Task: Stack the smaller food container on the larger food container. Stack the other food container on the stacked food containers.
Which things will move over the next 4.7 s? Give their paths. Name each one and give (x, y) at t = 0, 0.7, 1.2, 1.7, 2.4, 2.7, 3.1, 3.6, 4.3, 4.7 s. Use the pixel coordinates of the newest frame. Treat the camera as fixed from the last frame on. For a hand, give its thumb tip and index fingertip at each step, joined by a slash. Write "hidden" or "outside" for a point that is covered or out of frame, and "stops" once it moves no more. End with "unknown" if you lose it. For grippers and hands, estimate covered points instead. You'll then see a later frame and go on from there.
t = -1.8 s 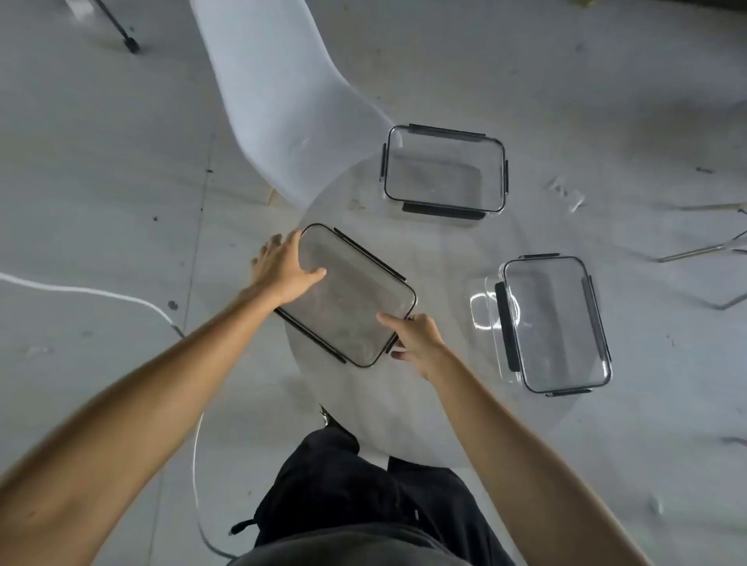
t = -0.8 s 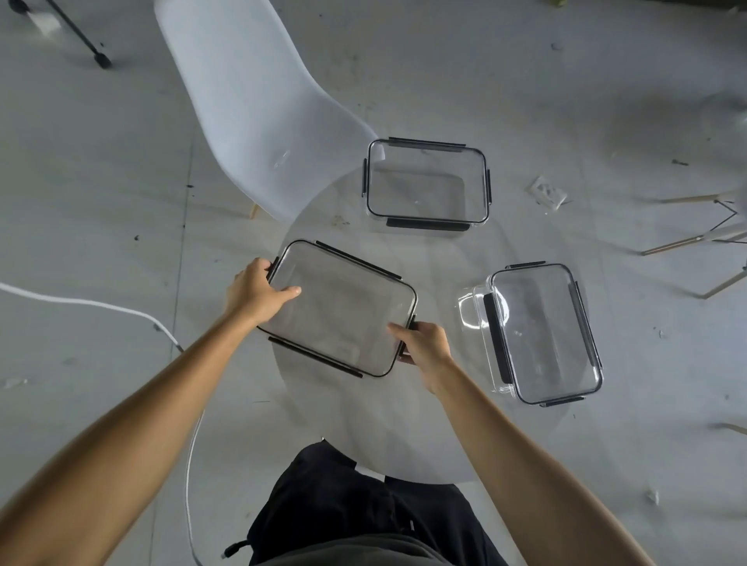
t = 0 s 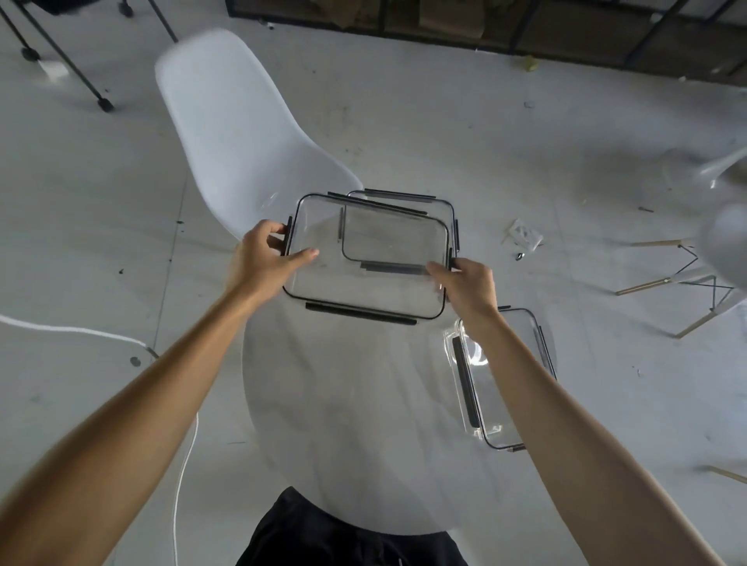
clear food container with black clips: (366, 258) (410, 202) (410, 206) stops
clear food container with black clips: (504, 379) (504, 379) (504, 379) (504, 379) (504, 379) (504, 379) (504, 379) (505, 372) (501, 376) (519, 367)
left hand: (320, 249)/(289, 235) (360, 198)/(346, 193) (362, 201)/(351, 195) (359, 202)/(354, 199) (360, 204)/(352, 207) (368, 197)/(342, 185) (493, 259)/(471, 239) (539, 329)/(519, 298) (500, 337)/(493, 307) (512, 323)/(508, 306)
right hand: (431, 265)/(438, 285) (462, 203)/(466, 216) (461, 206)/(465, 219) (459, 206)/(460, 219) (460, 211)/(463, 228) (462, 210)/(470, 217) (515, 272)/(521, 282) (567, 390)/(591, 416) (521, 416)/(516, 436) (543, 413)/(527, 423)

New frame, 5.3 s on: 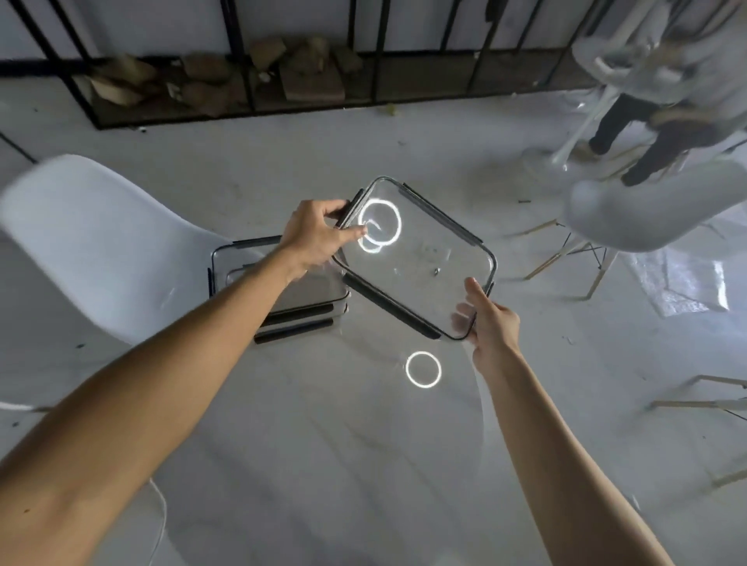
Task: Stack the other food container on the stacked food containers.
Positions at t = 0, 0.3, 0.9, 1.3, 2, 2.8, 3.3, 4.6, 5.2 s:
clear food container with black clips: (414, 258) (349, 221) (264, 228) (266, 238) (271, 249) (277, 250) (277, 250) (274, 251) (274, 255)
left hand: (369, 231)/(347, 205) (290, 207)/(273, 193) (195, 234)/(188, 241) (202, 244)/(194, 252) (209, 258)/(197, 258) (212, 304)/(223, 314) (211, 304)/(221, 318) (199, 270)/(197, 260) (198, 274)/(196, 265)
right hand: (464, 280)/(460, 302) (409, 229)/(414, 249) (327, 214)/(334, 236) (325, 221)/(332, 239) (328, 234)/(334, 251) (338, 270)/(336, 292) (342, 273)/(338, 293) (339, 246)/(333, 243) (340, 251)/(336, 252)

